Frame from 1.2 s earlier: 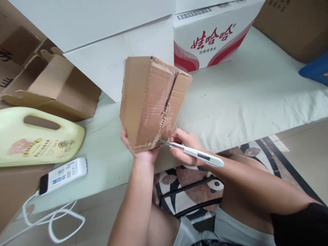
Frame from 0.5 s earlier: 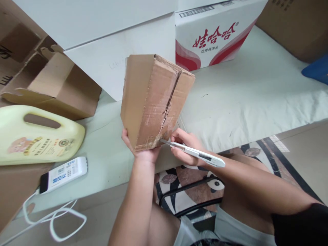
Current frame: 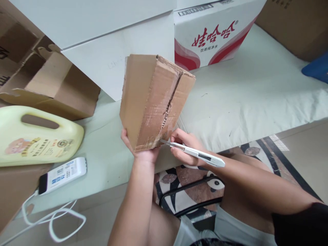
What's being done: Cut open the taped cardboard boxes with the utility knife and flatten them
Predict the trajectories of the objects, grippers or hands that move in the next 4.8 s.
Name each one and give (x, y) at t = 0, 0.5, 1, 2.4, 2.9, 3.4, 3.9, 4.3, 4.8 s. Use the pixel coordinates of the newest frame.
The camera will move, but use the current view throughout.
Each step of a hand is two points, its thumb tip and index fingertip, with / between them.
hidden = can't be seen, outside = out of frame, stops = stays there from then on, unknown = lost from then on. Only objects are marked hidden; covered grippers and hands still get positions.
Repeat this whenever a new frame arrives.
small brown taped cardboard box: (153, 101) (155, 100) (154, 99) (151, 98) (143, 95) (141, 95) (145, 95) (149, 97) (157, 99)
white utility knife: (196, 153) (190, 157) (194, 154) (199, 152) (193, 157) (191, 157) (198, 155) (199, 155) (195, 157)
right hand: (172, 151)/(174, 145) (168, 156)/(170, 150) (171, 153)/(173, 149) (176, 142)/(178, 140) (171, 147)/(175, 146) (171, 148)/(174, 147) (173, 149)/(177, 147) (173, 150)/(177, 147) (171, 153)/(175, 150)

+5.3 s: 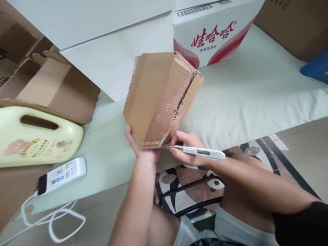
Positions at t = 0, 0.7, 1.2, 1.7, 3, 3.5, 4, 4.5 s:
small brown taped cardboard box: (160, 99) (153, 102) (170, 119) (175, 130) (186, 159) (173, 133) (161, 106) (160, 106)
white utility knife: (197, 152) (222, 125) (244, 107) (225, 113) (222, 109) (212, 113) (206, 122) (225, 121)
left hand: (129, 124)/(144, 118) (121, 120)/(134, 113) (127, 120)/(137, 121) unknown
right hand: (172, 151)/(176, 149) (199, 109)/(208, 111) (229, 87)/(227, 92) (205, 109)/(198, 100) (201, 106)/(212, 99) (194, 106)/(199, 105) (189, 114)/(192, 111) (212, 108)/(207, 106)

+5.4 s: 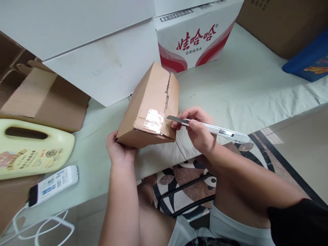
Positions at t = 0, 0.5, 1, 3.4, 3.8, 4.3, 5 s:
small brown taped cardboard box: (151, 109) (149, 110) (144, 112) (156, 113) (155, 113) (155, 113) (150, 114)
white utility knife: (211, 129) (207, 133) (204, 138) (191, 145) (191, 144) (190, 143) (191, 141)
left hand: (120, 132)/(121, 130) (115, 134)/(119, 131) (114, 136)/(116, 137) (121, 131)/(125, 129) (119, 132)/(124, 130) (120, 132)/(124, 131) (115, 132)/(118, 135)
right hand: (188, 121)/(182, 121) (181, 122)/(177, 124) (175, 126)/(173, 126) (163, 147)/(177, 133) (164, 146)/(176, 134) (164, 145)/(175, 133) (171, 136)/(176, 128)

